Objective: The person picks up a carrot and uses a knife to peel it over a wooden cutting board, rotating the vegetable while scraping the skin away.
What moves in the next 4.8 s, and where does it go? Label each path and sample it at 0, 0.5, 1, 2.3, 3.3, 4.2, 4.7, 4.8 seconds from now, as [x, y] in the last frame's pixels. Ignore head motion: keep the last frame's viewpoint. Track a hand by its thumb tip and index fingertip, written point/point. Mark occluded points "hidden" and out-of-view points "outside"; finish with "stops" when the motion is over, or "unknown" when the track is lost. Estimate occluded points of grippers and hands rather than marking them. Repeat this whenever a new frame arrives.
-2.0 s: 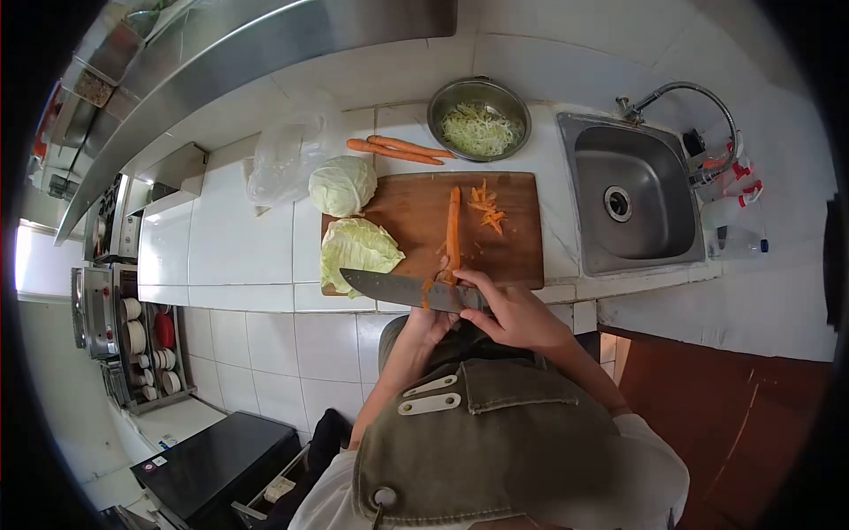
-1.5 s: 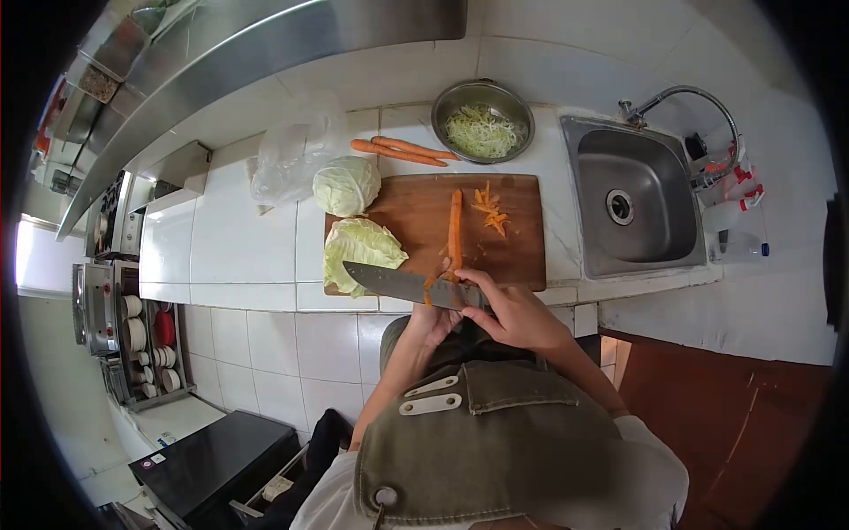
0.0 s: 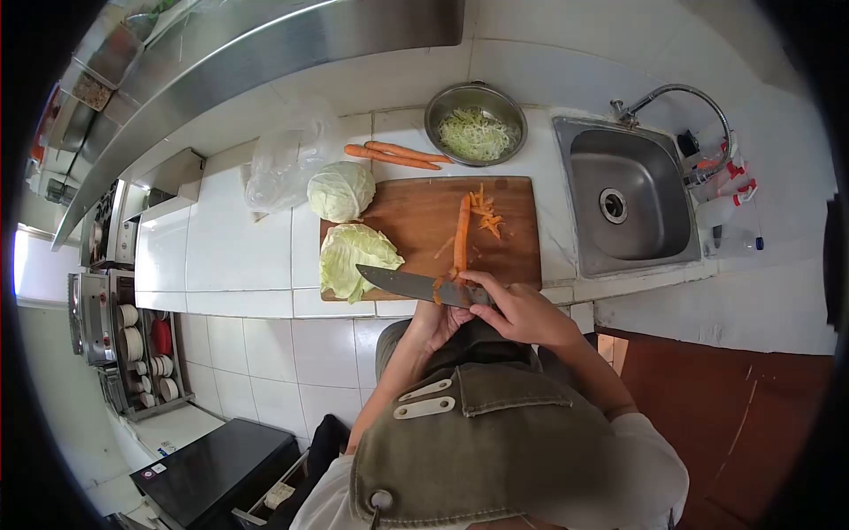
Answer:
large kitchen knife: [427, 288] [424, 284] [422, 289] [420, 273] [415, 274] [428, 268] stops
left hand: [446, 272]/[465, 280] [442, 272]/[461, 280] [438, 269]/[456, 265] [432, 267]/[450, 260] [437, 280]/[456, 273] [435, 278]/[457, 285] [436, 274]/[458, 280] [439, 277]/[458, 287]
right hand: [474, 310]/[468, 276] [472, 308]/[465, 274] [467, 315]/[463, 279] [462, 300]/[456, 260] [458, 293]/[458, 269] [468, 294]/[462, 260] stops

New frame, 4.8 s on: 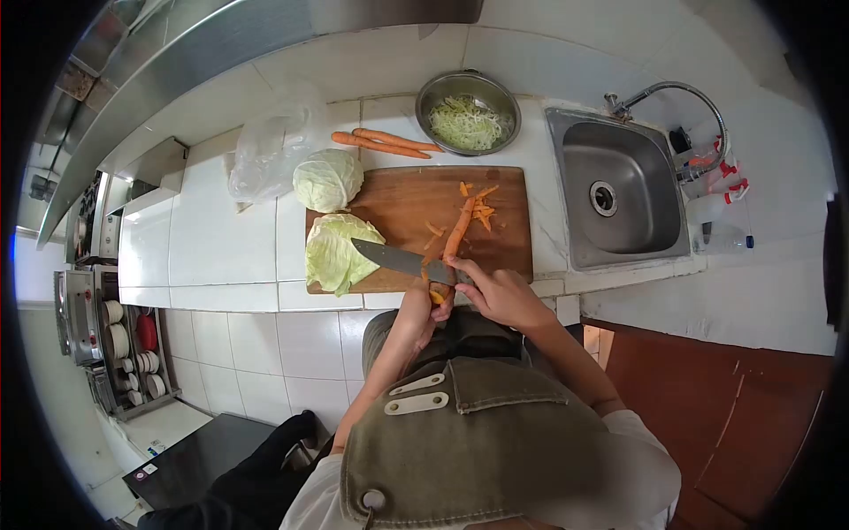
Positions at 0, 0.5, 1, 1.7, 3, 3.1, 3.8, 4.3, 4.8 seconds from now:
large kitchen knife: [417, 265] [409, 259] [417, 270] [452, 221] [432, 250] [438, 241] [443, 232] [451, 214] [447, 203]
left hand: [430, 269]/[449, 280] [433, 273]/[450, 289] [434, 279]/[450, 292] [430, 278]/[447, 261] stops
right hand: [461, 289]/[452, 257] [452, 281]/[459, 258] [458, 292]/[456, 255] [479, 245]/[475, 239] [470, 275]/[471, 242] [471, 269]/[473, 236] [472, 259]/[475, 227] [477, 241]/[479, 213] [471, 228]/[475, 209]

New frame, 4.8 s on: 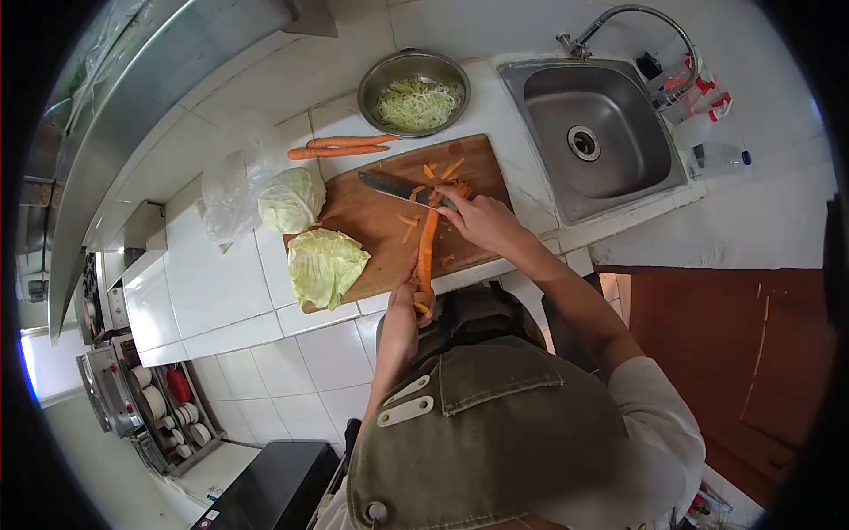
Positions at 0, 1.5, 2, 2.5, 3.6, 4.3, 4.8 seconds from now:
large kitchen knife: [411, 192] [364, 287] [367, 286] [369, 285] [360, 293] [360, 296] [367, 287]
long partly peeled carrot: [426, 245] [401, 225] [405, 218] [401, 212] [398, 211] [397, 196] [399, 190]
left hand: [409, 280]/[420, 255] [389, 248]/[413, 229] [395, 245]/[421, 223] [396, 246]/[420, 219] [390, 252]/[416, 224] [385, 243]/[417, 218] [389, 237]/[419, 213]
right hand: [441, 211]/[442, 190] [421, 300]/[403, 252] [421, 300]/[408, 253] [424, 302]/[411, 252] [420, 308]/[407, 260] [422, 308]/[410, 256] [426, 299]/[413, 251]

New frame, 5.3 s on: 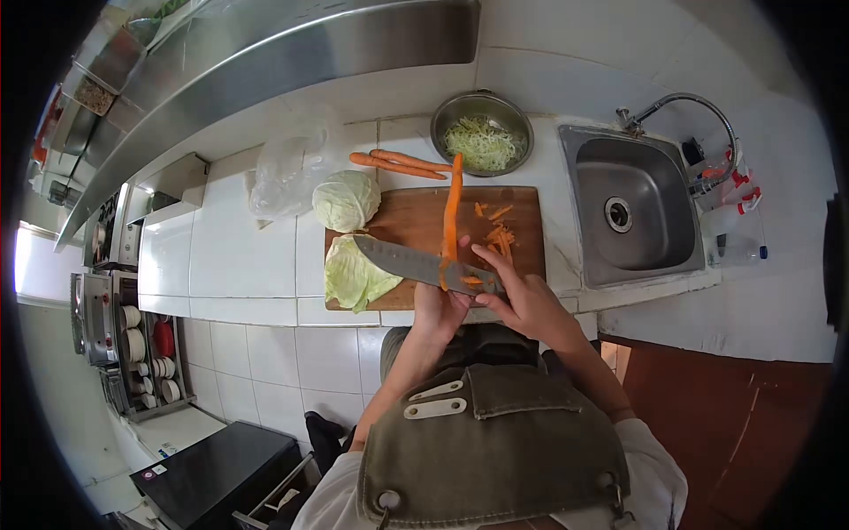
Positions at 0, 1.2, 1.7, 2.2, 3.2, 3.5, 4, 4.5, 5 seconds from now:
large kitchen knife: [431, 269] [415, 296] [444, 264] [428, 284] [415, 290] [418, 296] [419, 294] [417, 291] [425, 273]
long partly peeled carrot: [451, 221] [458, 224] [460, 229] [462, 243] [465, 243] [464, 242] [467, 242] stops
left hand: [435, 255]/[468, 238] [447, 265]/[468, 245] [445, 263]/[470, 256] [437, 265]/[456, 262] [448, 268]/[463, 261] stops
right hand: [476, 301]/[479, 249] [466, 324]/[464, 276] [486, 292]/[487, 249] [470, 313]/[467, 270] [461, 318]/[464, 276] [464, 319]/[466, 272] [467, 321]/[467, 276] [466, 322]/[469, 282] [467, 306]/[471, 284]

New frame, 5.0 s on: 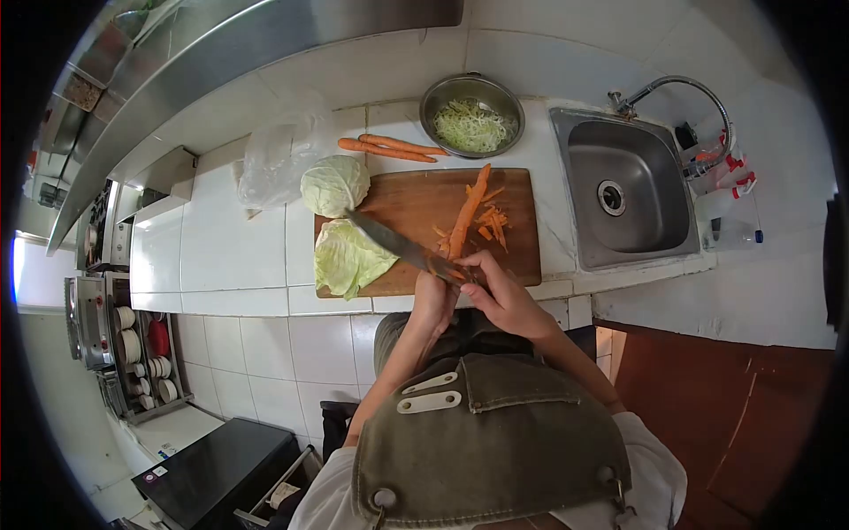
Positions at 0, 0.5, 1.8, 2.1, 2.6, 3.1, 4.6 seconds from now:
large kitchen knife: [417, 254] [413, 265] [412, 276] [412, 266] [419, 268] [413, 261] [412, 261]
right hand: [460, 288]/[464, 265] [458, 296]/[460, 259] [460, 302]/[459, 254] [459, 295]/[463, 258] [467, 295]/[468, 251] [460, 293]/[466, 259] [461, 291]/[458, 249]

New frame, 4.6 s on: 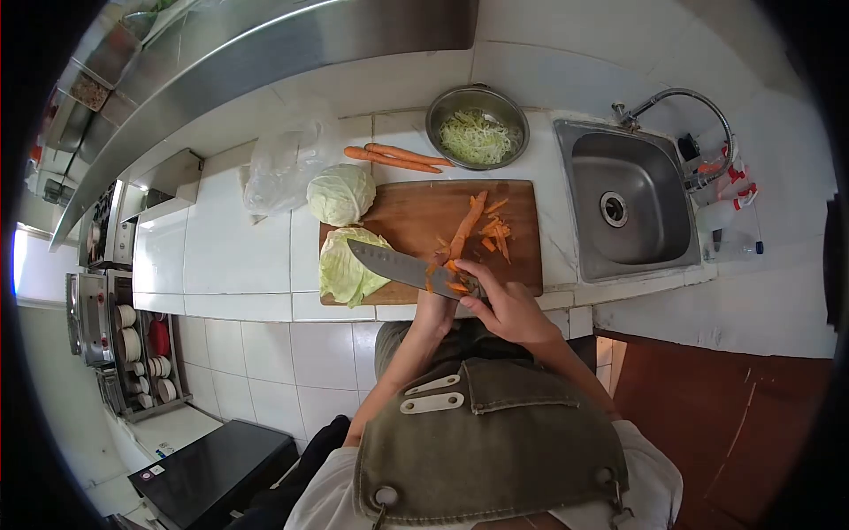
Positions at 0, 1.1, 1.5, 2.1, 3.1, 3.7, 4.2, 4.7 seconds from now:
right hand: [464, 302]/[462, 261] [468, 310]/[468, 264] [466, 311]/[470, 262] [461, 311]/[470, 264] [460, 308]/[476, 273] [467, 310]/[473, 257] [462, 303]/[466, 252] [459, 308]/[456, 263]

